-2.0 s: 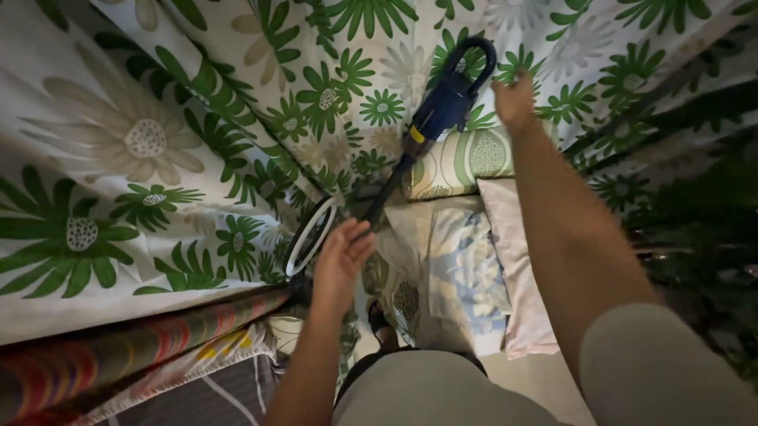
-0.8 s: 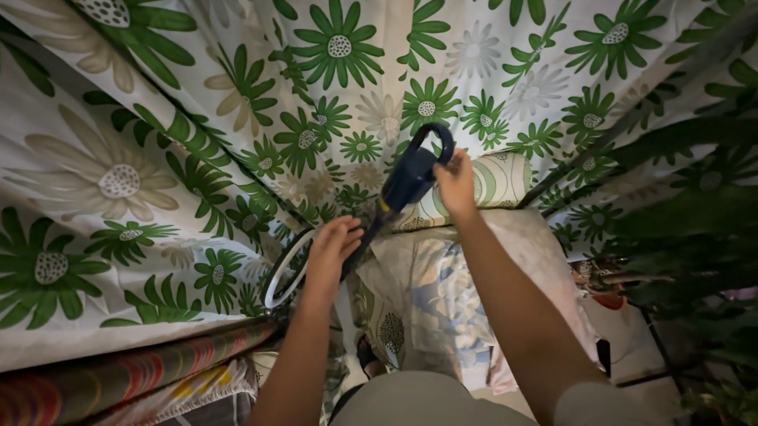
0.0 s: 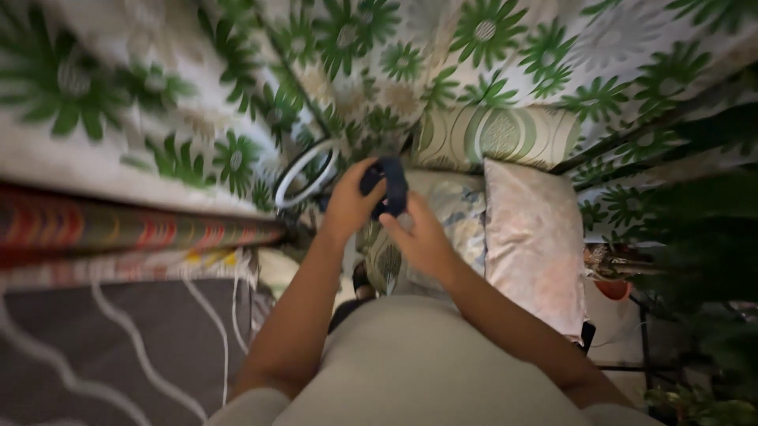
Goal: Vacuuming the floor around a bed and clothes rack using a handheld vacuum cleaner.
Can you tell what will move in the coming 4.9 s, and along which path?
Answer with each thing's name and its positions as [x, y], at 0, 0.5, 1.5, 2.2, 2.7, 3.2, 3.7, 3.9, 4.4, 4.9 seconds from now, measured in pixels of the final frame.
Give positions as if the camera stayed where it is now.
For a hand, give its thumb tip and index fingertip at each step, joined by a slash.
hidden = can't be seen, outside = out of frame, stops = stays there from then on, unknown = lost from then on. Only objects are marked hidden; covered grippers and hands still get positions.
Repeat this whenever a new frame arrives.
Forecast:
dark blue stick vacuum cleaner: [385, 189] [374, 268] [271, 318] [270, 316] [268, 309] [270, 305] [279, 304] [282, 299] [295, 298] [299, 290]
left hand: [384, 183]/[376, 160] [367, 262]/[365, 239] [268, 310]/[267, 285] [270, 306]/[268, 282] [278, 298]/[260, 272] [278, 297]/[270, 274] [280, 298]/[274, 274] [281, 293]/[276, 268] [294, 286]/[288, 263] [296, 280]/[294, 256]
right hand: [383, 218]/[387, 201] [360, 315]/[362, 301] [247, 377]/[254, 361] [240, 376]/[250, 363] [239, 372]/[250, 355] [240, 367]/[251, 353] [254, 363]/[261, 350] [255, 358]/[263, 345] [268, 355]/[274, 343] [277, 343]/[282, 333]

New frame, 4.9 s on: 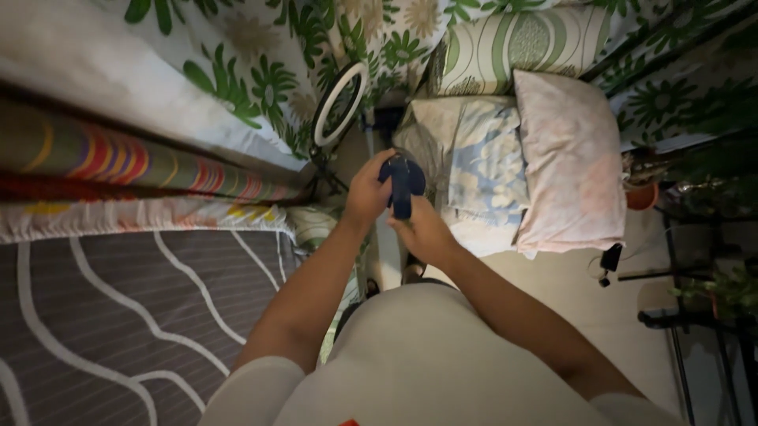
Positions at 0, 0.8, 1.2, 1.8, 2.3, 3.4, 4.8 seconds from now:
dark blue stick vacuum cleaner: [403, 178] [403, 209] [394, 231] [438, 217] [452, 215] [441, 206] [494, 314]
left hand: [395, 172]/[391, 150] [402, 202]/[393, 182] [391, 226]/[382, 205] [433, 233]/[418, 203] [441, 226]/[431, 197] [444, 230]/[412, 197] [477, 357]/[458, 288]
right hand: [391, 222]/[395, 213] [391, 261]/[396, 250] [392, 289]/[394, 276] [441, 249]/[449, 249] [453, 245]/[459, 247] [452, 243]/[457, 234] [534, 334]/[545, 362]

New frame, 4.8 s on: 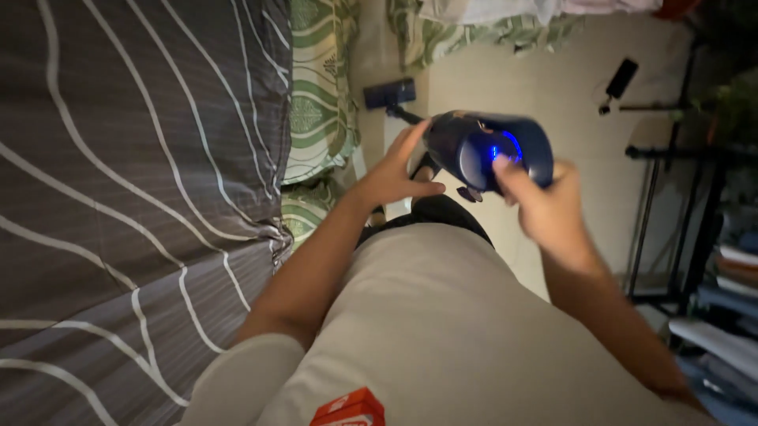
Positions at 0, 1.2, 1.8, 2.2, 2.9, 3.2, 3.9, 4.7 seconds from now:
dark blue stick vacuum cleaner: [464, 144] [482, 127] [521, 233] [477, 231] [422, 213] [421, 235] [424, 231] [405, 290]
left hand: [440, 190]/[430, 118] [467, 166]/[462, 113] [457, 207]/[457, 205] [463, 203]/[452, 194] [402, 187]/[410, 186] [396, 202]/[416, 206] [397, 196]/[428, 208] [392, 259]/[414, 271]
right hand: [504, 163]/[507, 190] [511, 111]/[526, 126] [600, 265]/[576, 249] [547, 292]/[529, 299] [451, 252]/[440, 250] [454, 274]/[439, 280] [439, 258]/[433, 277] [426, 326]/[424, 349]

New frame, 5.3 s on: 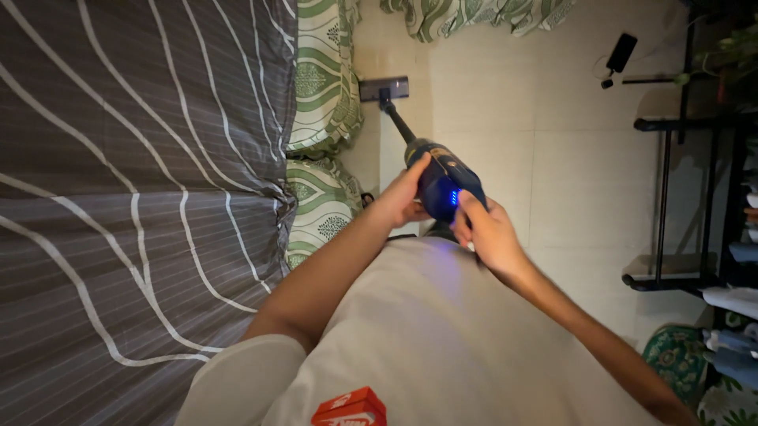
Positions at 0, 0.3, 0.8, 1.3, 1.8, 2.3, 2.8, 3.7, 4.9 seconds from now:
dark blue stick vacuum cleaner: [439, 175] [418, 144] [428, 147] [449, 176] [414, 116] [409, 99] [448, 167] [456, 156] [477, 191]
left hand: [426, 153]/[438, 169] [400, 125]/[418, 141] [405, 133]/[408, 141] [437, 163]/[440, 167] [401, 113]/[404, 119] [381, 119]/[377, 125] [424, 149]/[415, 155] [439, 141]/[442, 140] [458, 172]/[461, 177]
right hand: [465, 192]/[467, 225] [427, 151]/[426, 178] [452, 152]/[453, 180] [490, 181]/[492, 208] [430, 128]/[429, 153] [419, 115]/[419, 138] [487, 177]/[482, 202] [493, 168]/[488, 195] [528, 195]/[523, 220]

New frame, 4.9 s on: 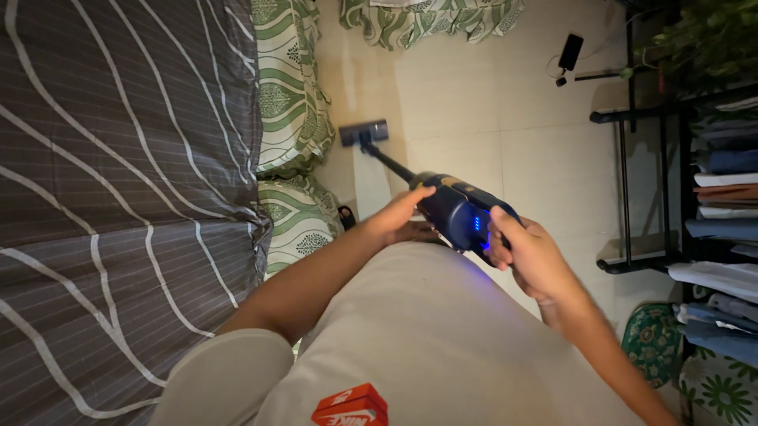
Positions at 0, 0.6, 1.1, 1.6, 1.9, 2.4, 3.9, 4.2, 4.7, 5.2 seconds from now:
dark blue stick vacuum cleaner: [451, 207] [423, 171] [381, 120] [381, 111] [399, 140] [425, 168] [473, 196] [514, 195] [484, 152] [485, 146]
left hand: [431, 189]/[436, 193] [401, 154]/[408, 159] [365, 105]/[376, 112] [365, 98]/[374, 108] [381, 130]/[390, 140] [403, 155]/[412, 170] [453, 179]/[458, 193] [490, 181]/[490, 196] [463, 139]/[467, 150] [466, 129]/[469, 139]
right hand: [498, 209]/[495, 233] [457, 169]/[461, 203] [395, 119]/[396, 151] [392, 111]/[396, 144] [422, 139]/[425, 175] [460, 163]/[470, 204] [515, 204]/[513, 236] [565, 207]/[555, 237] [517, 162]/[509, 188] [515, 156]/[508, 181]

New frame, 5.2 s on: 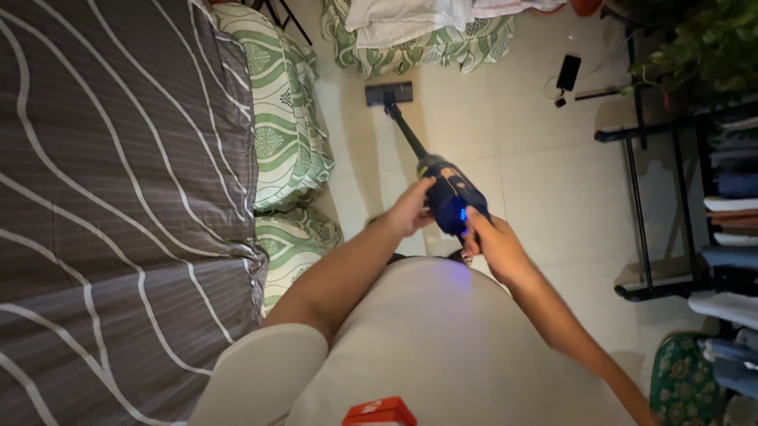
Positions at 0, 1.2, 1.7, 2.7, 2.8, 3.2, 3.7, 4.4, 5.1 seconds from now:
dark blue stick vacuum cleaner: [449, 194] [448, 175] [501, 222] [445, 175] [442, 176] [478, 203] [557, 249] [525, 184] [520, 155]
left hand: [432, 176]/[440, 183] [433, 161]/[440, 167] [483, 201]/[490, 210] [429, 153]/[444, 164] [426, 153]/[443, 164] [462, 180]/[480, 191] [541, 218]/[556, 235] [510, 164]/[519, 179] [496, 141]/[512, 151]
right hand: [472, 208]/[469, 234] [464, 192]/[469, 219] [546, 236]/[547, 263] [454, 196]/[456, 212] [448, 197]/[452, 215] [500, 227]/[504, 249] [614, 264]/[610, 295] [556, 201]/[555, 227] [538, 170]/[538, 193]

